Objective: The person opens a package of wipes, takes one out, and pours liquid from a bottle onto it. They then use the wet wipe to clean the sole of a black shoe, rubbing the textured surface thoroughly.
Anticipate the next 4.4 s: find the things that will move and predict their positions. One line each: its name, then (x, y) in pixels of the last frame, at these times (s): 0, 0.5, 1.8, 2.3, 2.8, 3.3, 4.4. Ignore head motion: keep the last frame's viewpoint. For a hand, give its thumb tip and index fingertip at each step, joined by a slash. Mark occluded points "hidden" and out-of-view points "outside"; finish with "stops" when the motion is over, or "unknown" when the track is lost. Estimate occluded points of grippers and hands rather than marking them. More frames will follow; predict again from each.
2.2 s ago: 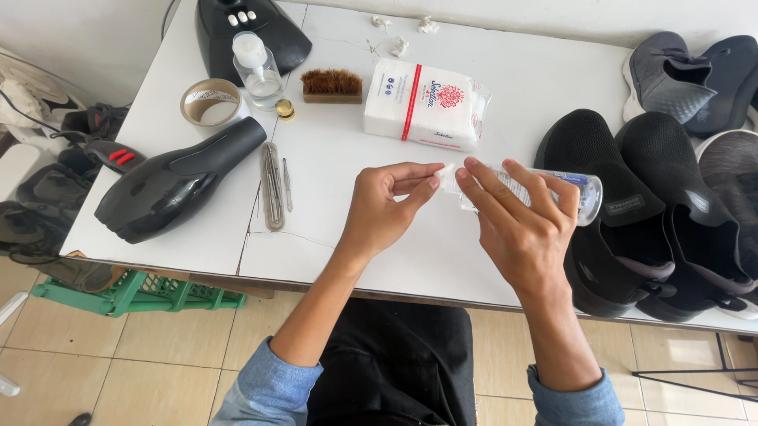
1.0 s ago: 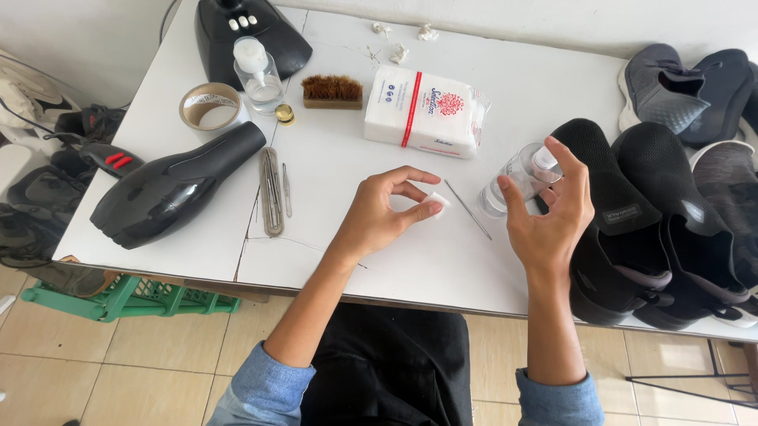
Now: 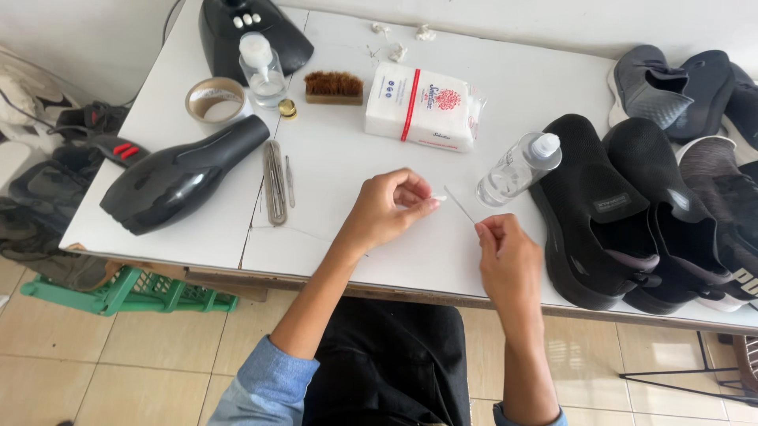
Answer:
small white wipe: (436, 199) (429, 181) (479, 238) (526, 263) (679, 327) (707, 304) (535, 329)
thin metal pick: (463, 209) (500, 258) (502, 248) hidden hidden hidden hidden
black slip-on shoe: (661, 213) (661, 213) (661, 213) (661, 213) (661, 213) (640, 189) (426, 353)
left hand: (433, 208)/(430, 193) (424, 184)/(423, 170) (479, 249)/(477, 231) (527, 274)/(526, 255) (748, 277)/(735, 270) (646, 249)/(660, 212) (364, 374)/(407, 321)
right hand: (480, 226)/(484, 230) (528, 225)/(533, 222) (467, 258)/(497, 231) (524, 259)/(528, 246) (672, 327)/(695, 321) (706, 310)/(721, 300) (531, 340)/(541, 311)

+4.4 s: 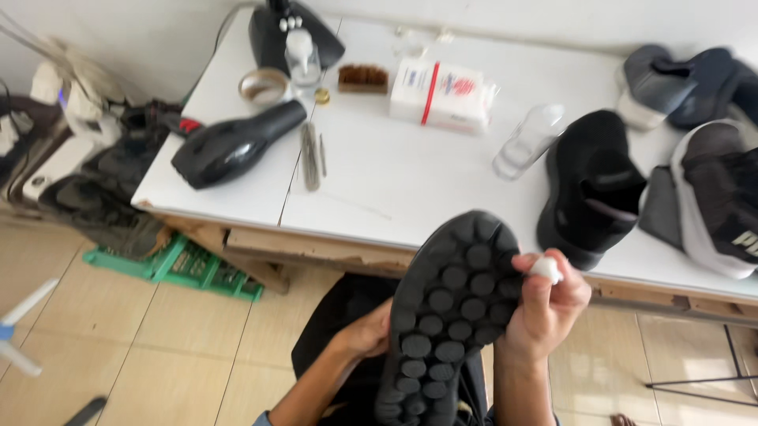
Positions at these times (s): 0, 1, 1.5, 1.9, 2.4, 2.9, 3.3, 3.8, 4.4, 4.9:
small white wipe: (545, 270) (465, 320) (450, 322) (391, 327) (372, 330) (392, 323) (392, 346) (401, 326) (427, 302) (420, 330)
thin metal pick: hidden hidden hidden hidden hidden hidden hidden (434, 316) (448, 314) (459, 313)
black slip-on shoe: (444, 314) (385, 374) (375, 369) (367, 366) (364, 371) (368, 364) (365, 366) (373, 371) (384, 365) (380, 362)
left hand: (388, 321)/(427, 285) (397, 306)/(408, 300) (395, 287)/(415, 309) (391, 260)/(409, 304) (383, 268)/(407, 309) (383, 269)/(405, 306) (384, 275)/(404, 302) (405, 286)/(428, 309) (420, 287)/(439, 326) (417, 290)/(442, 308)
right hand: (542, 278)/(551, 255) (465, 329)/(460, 313) (451, 327)/(453, 319) (404, 332)/(394, 329) (390, 334)/(376, 328) (421, 324)/(394, 325) (411, 348)/(396, 346) (417, 321)/(409, 323) (436, 307)/(437, 304) (446, 314)/(433, 326)

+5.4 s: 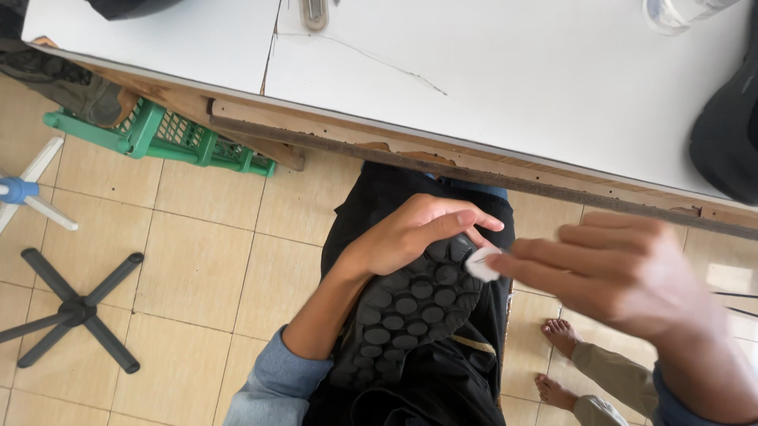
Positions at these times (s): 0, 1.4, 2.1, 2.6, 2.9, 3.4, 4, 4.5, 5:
small white wipe: (483, 264) (474, 240) (463, 238) (455, 263) (442, 279) (472, 270) (458, 284) (455, 288) (395, 280)
black slip-on shoe: (405, 310) (386, 303) (375, 301) (366, 302) (377, 305) (378, 310) (380, 301) (380, 304) (388, 308)
left hand: (473, 213)/(501, 233) (466, 237)/(469, 238) (460, 238)/(460, 233) (460, 212)/(447, 243) (468, 214)/(460, 248) (461, 223)/(455, 252) (448, 209)/(447, 235) (442, 208)/(440, 237) (433, 185)/(456, 246)
right hand: (525, 254)/(490, 255) (501, 233)/(487, 243) (460, 237)/(471, 230) (473, 258)/(464, 267) (503, 280)/(449, 281) (520, 273)/(479, 273) (494, 283)/(465, 287) (488, 292)/(458, 291) (423, 283)/(406, 284)

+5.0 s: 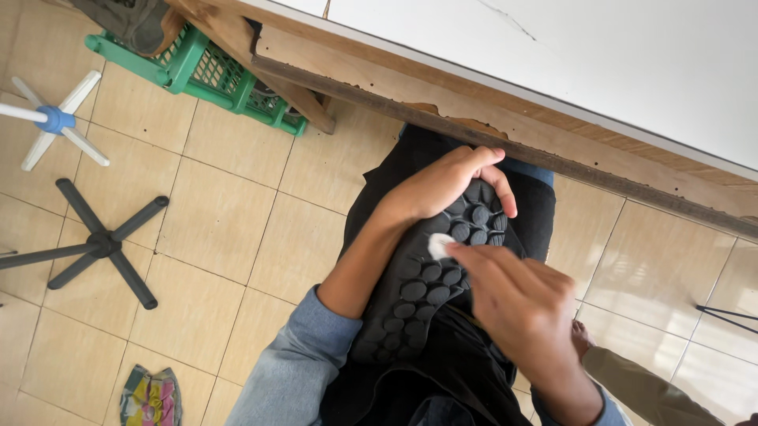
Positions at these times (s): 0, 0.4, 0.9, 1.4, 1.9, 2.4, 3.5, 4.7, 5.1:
small white wipe: (439, 246) (446, 248) (462, 232) (456, 225) (417, 261) (437, 264) (462, 280) (460, 335) (482, 391)
black slip-on shoe: (426, 275) (426, 274) (430, 273) (429, 271) (432, 265) (427, 270) (422, 257) (433, 304) (442, 293)
left hand: (497, 148)/(510, 219) (496, 155)/(507, 225) (492, 152)/(511, 223) (496, 149)/(511, 220) (485, 150)/(505, 216) (489, 152)/(506, 216) (470, 154)/(483, 196) (434, 203)/(457, 194) (486, 241)/(488, 189)
right hand: (469, 253)/(452, 251) (479, 250)/(458, 252) (499, 239)/(469, 238) (489, 227)/(466, 226) (454, 267)/(425, 263) (467, 267)/(448, 266) (488, 287)/(473, 282) (464, 330)/(464, 323) (515, 400)/(496, 390)

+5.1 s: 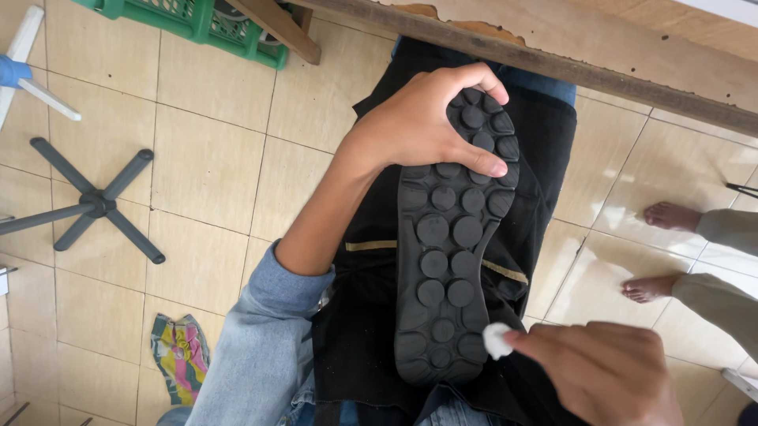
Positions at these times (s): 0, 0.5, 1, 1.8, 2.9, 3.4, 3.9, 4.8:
small white wipe: (497, 341) (524, 330) (422, 326) (449, 342) (505, 375) (628, 274) (585, 209) (646, 109)
black slip-on shoe: (450, 237) (455, 232) (460, 228) (458, 229) (414, 217) (430, 210) (434, 224) (470, 209)
left hand: (502, 173)/(505, 107) (503, 171)/(509, 107) (503, 170)/(503, 108) (498, 169)/(493, 112) (435, 131)/(427, 96) (474, 82)/(476, 68) (555, 78)/(532, 114) (671, 89)/(647, 70)
right hand: (535, 350)/(513, 339) (542, 331)/(539, 330) (458, 375)/(436, 317) (486, 382)/(458, 340) (550, 385)/(510, 374) (624, 270)/(632, 270) (573, 224)/(587, 207) (597, 137)/(618, 111)

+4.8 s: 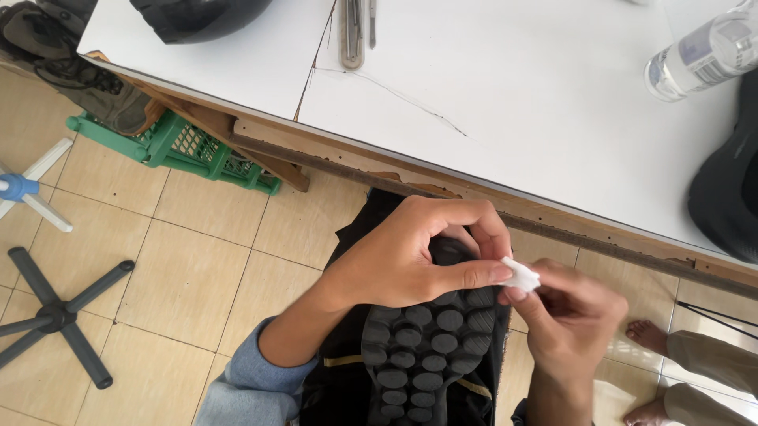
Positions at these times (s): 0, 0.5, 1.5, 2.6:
small white wipe: (520, 276) (507, 258) (503, 273) (494, 345)
left hand: (511, 278)/(503, 266) (498, 264)/(507, 248) (502, 279)/(508, 264) (440, 205)/(475, 279)
right hand: (506, 284)/(515, 268) (517, 277)/(516, 264) (523, 299)/(535, 268) (498, 349)/(490, 336)

